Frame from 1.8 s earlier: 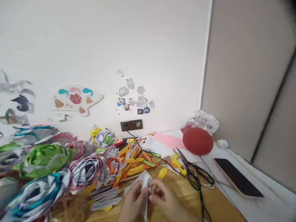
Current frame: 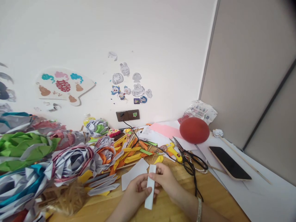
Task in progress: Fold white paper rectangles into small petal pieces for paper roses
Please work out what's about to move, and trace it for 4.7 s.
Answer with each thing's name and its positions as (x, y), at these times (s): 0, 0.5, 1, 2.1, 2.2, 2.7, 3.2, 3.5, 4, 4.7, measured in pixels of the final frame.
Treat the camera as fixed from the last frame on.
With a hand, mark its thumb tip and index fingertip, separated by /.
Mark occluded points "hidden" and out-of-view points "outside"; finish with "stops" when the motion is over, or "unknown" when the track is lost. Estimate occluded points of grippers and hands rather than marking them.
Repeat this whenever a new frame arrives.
small white paper rectangle: (151, 186) (150, 186) (151, 184) (151, 177) (149, 175) (142, 175) (147, 181) (145, 171) (147, 169) (147, 173)
left hand: (157, 188)/(157, 179) (161, 196)/(155, 181) (159, 198)/(154, 186) (154, 190)/(144, 190) (150, 183)/(142, 186) (141, 171)/(139, 172) (150, 185)/(145, 179) (144, 179)/(140, 171) (146, 176)/(140, 169) (150, 196)/(146, 164)
right hand: (149, 174)/(152, 174) (148, 174)/(152, 175) (150, 172)/(155, 171) (167, 150)/(163, 152) (165, 152)/(160, 157) (148, 186)/(151, 183) (148, 183)/(148, 178) (154, 176)/(150, 171) (150, 186)/(146, 184) (150, 188)/(147, 187)

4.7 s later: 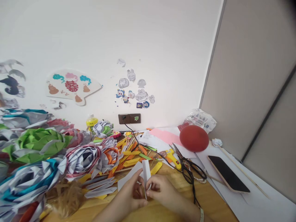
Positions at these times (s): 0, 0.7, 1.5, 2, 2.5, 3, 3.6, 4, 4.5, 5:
small white paper rectangle: (146, 178) (146, 172) (145, 175) (143, 175) (142, 173) (142, 174) (143, 174) stops
left hand: (148, 202)/(145, 169) (145, 185)/(140, 160) (146, 182)/(144, 184) (145, 181)/(143, 173) (143, 182)/(142, 168) (146, 183)/(143, 177) stops
right hand: (148, 194)/(146, 193) (146, 190)/(146, 189) (145, 184)/(148, 175) (144, 185)/(146, 180) (146, 186)/(148, 185) (145, 185)/(148, 184) (145, 184)/(149, 184) (142, 190)/(146, 183) (144, 186)/(149, 180) (145, 181)/(150, 181)

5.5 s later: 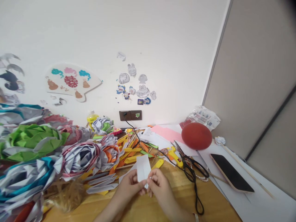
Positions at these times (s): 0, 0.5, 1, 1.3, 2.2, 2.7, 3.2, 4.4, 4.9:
small white paper rectangle: (144, 170) (142, 172) (142, 172) (142, 172) (142, 191) (143, 174) (140, 174) (147, 171) (147, 171)
left hand: (149, 181)/(147, 178) (148, 181)/(146, 182) (149, 181)/(148, 185) (149, 180)/(146, 185) (143, 180)/(139, 182) (142, 173)/(135, 172) (140, 173)/(135, 168) (143, 187)/(144, 191) (148, 183)/(144, 177)
right hand: (146, 177)/(150, 179) (144, 186)/(147, 176) (146, 181)/(148, 174) (148, 175)/(149, 171) (147, 183)/(146, 177) (147, 177)/(148, 183) (148, 187)/(144, 179) (149, 184)/(150, 175) (149, 183)/(150, 175)

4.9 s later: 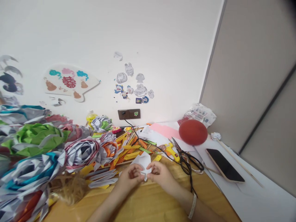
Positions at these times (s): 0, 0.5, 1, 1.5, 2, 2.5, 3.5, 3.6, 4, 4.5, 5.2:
small white paper rectangle: (145, 166) (144, 167) (144, 168) (142, 167) (140, 168) (142, 169) (143, 167) (145, 166) (144, 175) stops
right hand: (147, 177)/(148, 170) (146, 175)/(148, 172) (144, 173)/(148, 173) (141, 179)/(144, 169) (141, 179)/(144, 171) (149, 166)/(147, 164) (148, 177)/(146, 164) (152, 177)/(147, 167) (152, 175)/(151, 176) (150, 169)/(149, 167) (150, 168)/(149, 170)

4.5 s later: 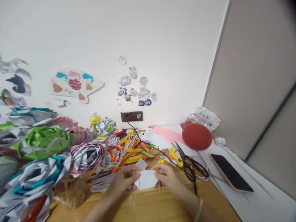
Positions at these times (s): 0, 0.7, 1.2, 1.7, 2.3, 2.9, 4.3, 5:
left hand: (141, 174)/(142, 174) (142, 172)/(141, 182) (143, 174)/(142, 182) (144, 175)/(143, 181) (144, 176)/(142, 179) (143, 177)/(140, 181) (146, 180)/(144, 187) (144, 173)/(141, 181)
right hand: (153, 173)/(151, 171) (153, 172)/(152, 174) (153, 171)/(153, 179) (151, 176)/(153, 179) (151, 174)/(153, 180) (151, 175)/(154, 180) (152, 179)/(148, 183) (152, 176)/(149, 177)

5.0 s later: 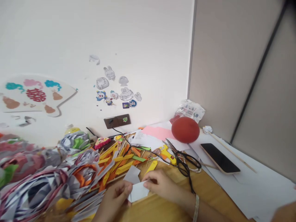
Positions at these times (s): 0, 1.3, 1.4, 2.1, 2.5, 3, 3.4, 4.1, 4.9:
small white paper rectangle: (138, 192) (142, 195) (142, 194) (137, 184) (138, 185) (140, 174) (140, 174) (139, 178) (141, 191)
left hand: (136, 184)/(135, 193) (138, 188)/(135, 198) (138, 188)/(136, 197) (132, 181)/(131, 190) (134, 182)/(135, 190) (137, 187)/(132, 180) (136, 184)/(133, 186) (137, 184)/(128, 184) (146, 195)/(144, 196)
right hand: (146, 184)/(143, 186) (147, 185)/(142, 184) (147, 184)/(143, 182) (146, 187)/(145, 184) (146, 183)/(147, 182) (148, 171)/(150, 173) (147, 174)/(150, 176) (146, 173)/(151, 171) (144, 190)/(143, 179)

